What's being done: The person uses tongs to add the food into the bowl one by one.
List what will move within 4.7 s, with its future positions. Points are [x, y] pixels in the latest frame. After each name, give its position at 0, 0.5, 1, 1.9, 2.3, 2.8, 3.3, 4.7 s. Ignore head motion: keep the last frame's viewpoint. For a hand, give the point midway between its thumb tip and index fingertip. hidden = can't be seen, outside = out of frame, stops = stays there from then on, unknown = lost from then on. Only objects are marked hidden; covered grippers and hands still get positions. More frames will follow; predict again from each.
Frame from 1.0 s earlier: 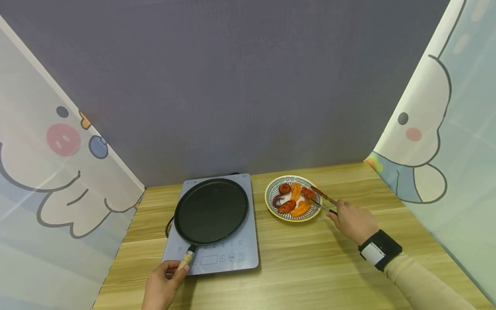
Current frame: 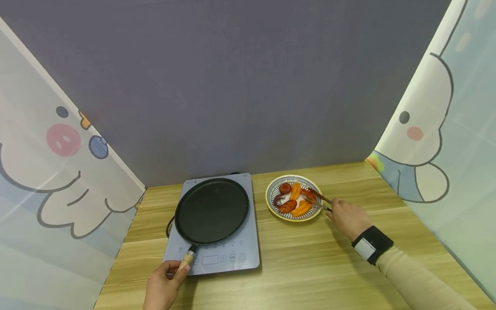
metal tongs: [321, 201] [321, 200] [319, 200] [319, 199] [319, 200] [320, 198] [319, 197] [286, 191]
red chicken wing: [308, 195] [308, 195] [307, 194] [308, 193] [307, 194] [307, 190] [306, 190] [271, 184]
right hand: [335, 216] [336, 215] [332, 214] [332, 211] [333, 211] [335, 210] [334, 209] [299, 203]

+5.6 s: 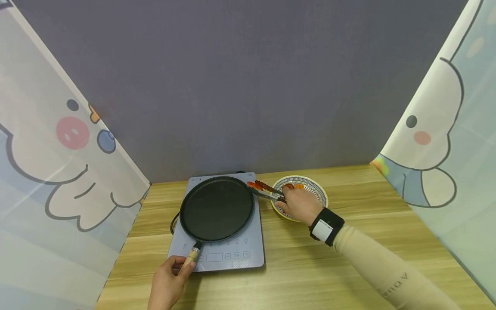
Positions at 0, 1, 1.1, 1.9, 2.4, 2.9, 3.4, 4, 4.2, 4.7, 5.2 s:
metal tongs: [270, 193] [243, 201] [240, 200] [228, 197] [224, 194] [222, 194] [219, 196] [220, 196] [220, 196] [220, 198] [224, 194]
red chicken wing: [255, 186] [228, 196] [226, 195] [215, 191] [212, 189] [210, 190] [209, 192] stops
right hand: [281, 204] [253, 212] [250, 211] [237, 204] [231, 202] [228, 203] [226, 204] [227, 207] [227, 206] [228, 204] [232, 200]

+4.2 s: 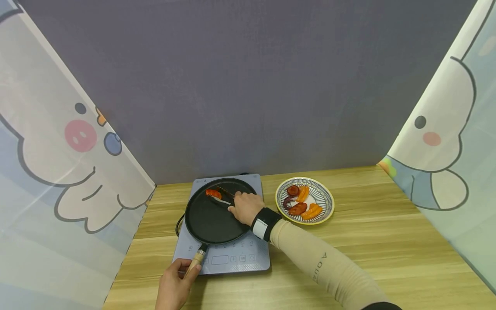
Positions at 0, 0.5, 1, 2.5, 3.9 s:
metal tongs: [225, 198] [225, 199] [229, 196] [237, 196] [259, 203]
right hand: [232, 208] [233, 205] [237, 202] [248, 202] [271, 210]

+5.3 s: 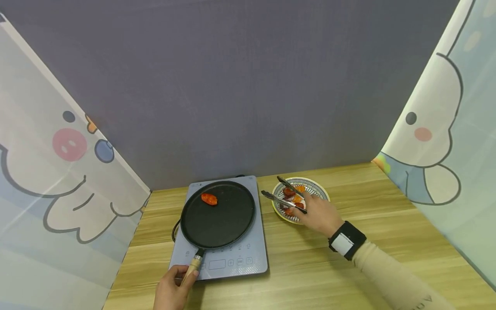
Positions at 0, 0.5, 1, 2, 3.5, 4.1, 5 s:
metal tongs: [287, 198] [302, 196] [309, 201] [313, 204] [311, 200] [312, 199] [314, 197]
right hand: [299, 204] [315, 205] [322, 213] [324, 213] [322, 211] [323, 211] [327, 209]

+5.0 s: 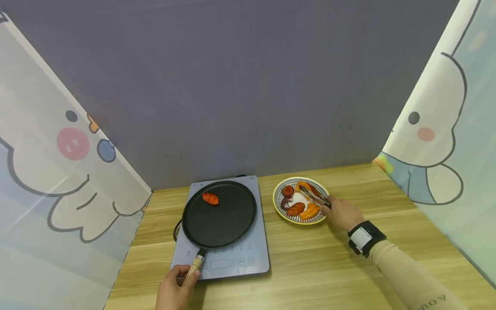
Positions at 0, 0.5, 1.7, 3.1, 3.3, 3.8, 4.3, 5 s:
metal tongs: [315, 196] [316, 197] [317, 196] [310, 186] [307, 184] [299, 180] [291, 179] [274, 184]
orange food piece: [302, 187] [302, 187] [304, 186] [295, 178] [291, 175] [283, 173] [275, 171] [257, 177]
right hand: [328, 208] [329, 209] [330, 207] [323, 198] [321, 196] [312, 193] [304, 191] [286, 196]

